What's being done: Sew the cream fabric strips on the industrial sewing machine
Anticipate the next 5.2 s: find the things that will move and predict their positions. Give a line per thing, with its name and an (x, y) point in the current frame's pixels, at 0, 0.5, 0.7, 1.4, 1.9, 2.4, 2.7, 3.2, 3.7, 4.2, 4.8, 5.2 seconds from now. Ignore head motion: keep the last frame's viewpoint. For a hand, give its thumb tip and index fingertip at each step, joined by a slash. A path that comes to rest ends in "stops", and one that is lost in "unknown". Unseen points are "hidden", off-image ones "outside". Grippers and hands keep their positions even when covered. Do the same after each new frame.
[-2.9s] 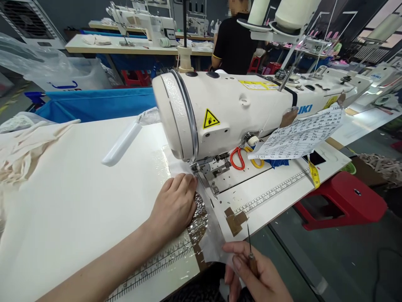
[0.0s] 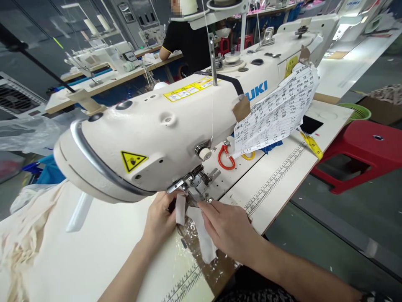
wooden-handled awl: (209, 200) (209, 200) (209, 200) (234, 240) (261, 283) (243, 265) (243, 247) (229, 234) (216, 222) (210, 216) (194, 231) (196, 244)
sheer cream fabric strip: (199, 225) (199, 225) (199, 226) (232, 260) (238, 270) (224, 281) (226, 272) (217, 260) (210, 250) (206, 248) (194, 249) (189, 241)
left hand: (181, 199)/(183, 196) (180, 197)/(183, 198) (180, 199)/(184, 198) (178, 214)/(191, 199) (177, 219)/(192, 201) (175, 219)/(191, 199) (176, 213)/(191, 197) (178, 209)/(189, 198) (177, 212)/(187, 197) (181, 214)/(192, 201) (183, 209)/(187, 197) (182, 196)/(184, 197)

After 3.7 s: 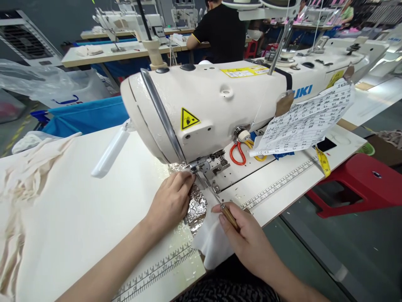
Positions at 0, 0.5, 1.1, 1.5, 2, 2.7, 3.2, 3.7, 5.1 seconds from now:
wooden-handled awl: (222, 206) (217, 200) (205, 208) (203, 219) hidden hidden hidden hidden hidden
sheer cream fabric strip: (212, 230) (209, 227) (198, 224) (195, 217) (196, 203) stops
left hand: (186, 189)/(198, 178) (189, 192)/(201, 184) (190, 189)/(196, 179) (192, 177)/(193, 179) (191, 177)/(193, 178) (191, 178)/(192, 178) (193, 178)/(193, 178) (191, 178)/(191, 177) (190, 176)/(188, 177)
right hand: (223, 217)/(213, 213) (218, 209)/(210, 207) (208, 216)/(195, 208) (207, 226)/(197, 216) (213, 199)/(207, 192) (213, 198)/(207, 191) (213, 198)/(207, 190) (214, 198)/(208, 192) (213, 196)/(207, 188)

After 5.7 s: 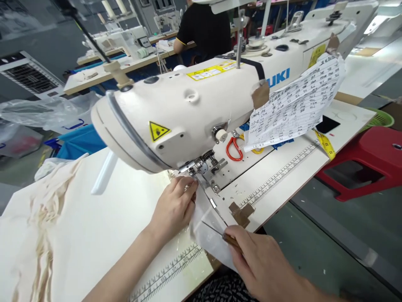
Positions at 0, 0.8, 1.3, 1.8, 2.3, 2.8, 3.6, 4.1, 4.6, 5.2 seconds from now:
wooden-handled awl: (224, 236) (225, 224) (218, 215) (213, 210) (209, 202) (215, 214) (241, 204) (241, 203) (215, 214) (199, 210)
sheer cream fabric strip: (209, 228) (215, 226) (213, 218) (210, 208) (201, 204) (202, 202) (188, 187) (180, 181) (170, 172) (169, 170)
left hand: (191, 195)/(199, 185) (196, 202)/(199, 182) (199, 206)/(200, 184) (200, 208)/(202, 187) (191, 197)/(194, 180) (200, 203)/(201, 187) (200, 206)/(201, 187) (201, 207)/(201, 187) (197, 199)/(195, 182) (194, 197)/(195, 183)
right hand: (235, 241)/(224, 238) (237, 226)/(222, 218) (231, 220)/(218, 211) (224, 217)/(214, 212) (215, 208)/(207, 201) (220, 222)/(211, 218) (238, 210)/(232, 208) (240, 210)/(234, 198) (215, 219)/(204, 216) (202, 211)/(195, 202)

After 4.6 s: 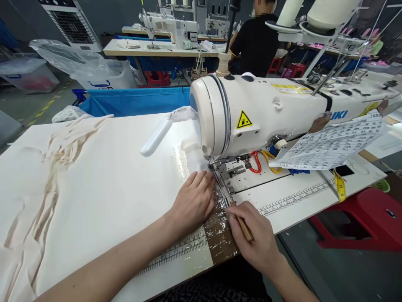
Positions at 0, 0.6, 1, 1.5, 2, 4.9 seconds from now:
wooden-handled awl: (236, 211) (215, 203) (216, 210) (218, 220) (215, 212) hidden
sheer cream fabric strip: (194, 159) (193, 158) (194, 155) (188, 146) stops
sheer cream fabric strip: hidden hidden hidden hidden outside (237, 229)
left hand: (215, 193)/(215, 177) (212, 190)/(215, 178) (208, 185)/(211, 175) (172, 211)/(183, 201) outside (217, 198)/(217, 182)
right hand: (234, 216)/(225, 210) (219, 205)/(213, 195) (220, 203)/(212, 189) (222, 228)/(214, 205) (217, 229)/(213, 209) unknown

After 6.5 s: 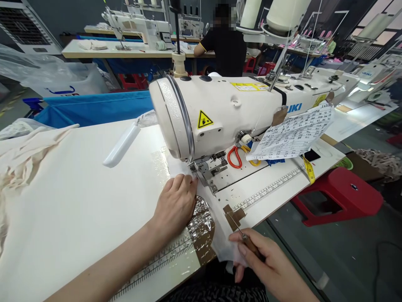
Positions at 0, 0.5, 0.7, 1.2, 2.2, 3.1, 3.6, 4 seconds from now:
wooden-handled awl: (244, 237) (238, 248) (236, 249) (230, 246) (229, 272) (212, 186) stops
sheer cream fabric strip: (219, 228) (211, 227) (210, 225) (205, 220) (201, 227) (202, 209) stops
left hand: (190, 191)/(195, 178) (192, 194)/(195, 178) (192, 189)/(194, 175) (195, 195)/(198, 179) (187, 177)/(191, 180) (189, 176)/(191, 176) (190, 176)/(190, 174) (190, 173)/(184, 180)
right hand: (237, 242)/(228, 243) (232, 252)/(221, 255) (231, 252)/(220, 254) (224, 248)/(213, 250) (207, 282)/(187, 271) (211, 197)/(205, 187) stops

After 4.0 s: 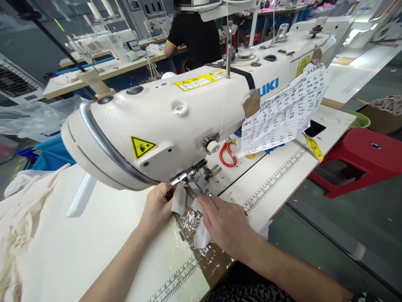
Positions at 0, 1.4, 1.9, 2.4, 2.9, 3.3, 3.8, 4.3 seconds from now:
wooden-handled awl: (205, 195) (259, 273) (249, 256) (240, 241) (229, 220) (222, 211) (212, 212) (188, 249)
sheer cream fabric strip: (200, 225) (240, 275) (219, 280) (219, 262) (211, 250) (206, 240) (201, 235) (185, 253)
left hand: (180, 189)/(177, 196) (181, 209)/(191, 193) (178, 210)/(191, 194) (177, 204)/(193, 195) (177, 204)/(192, 196) (178, 205)/(189, 195) (183, 203)/(189, 191) (182, 195)/(187, 195)
right hand: (204, 208)/(198, 199) (255, 275)/(245, 270) unknown

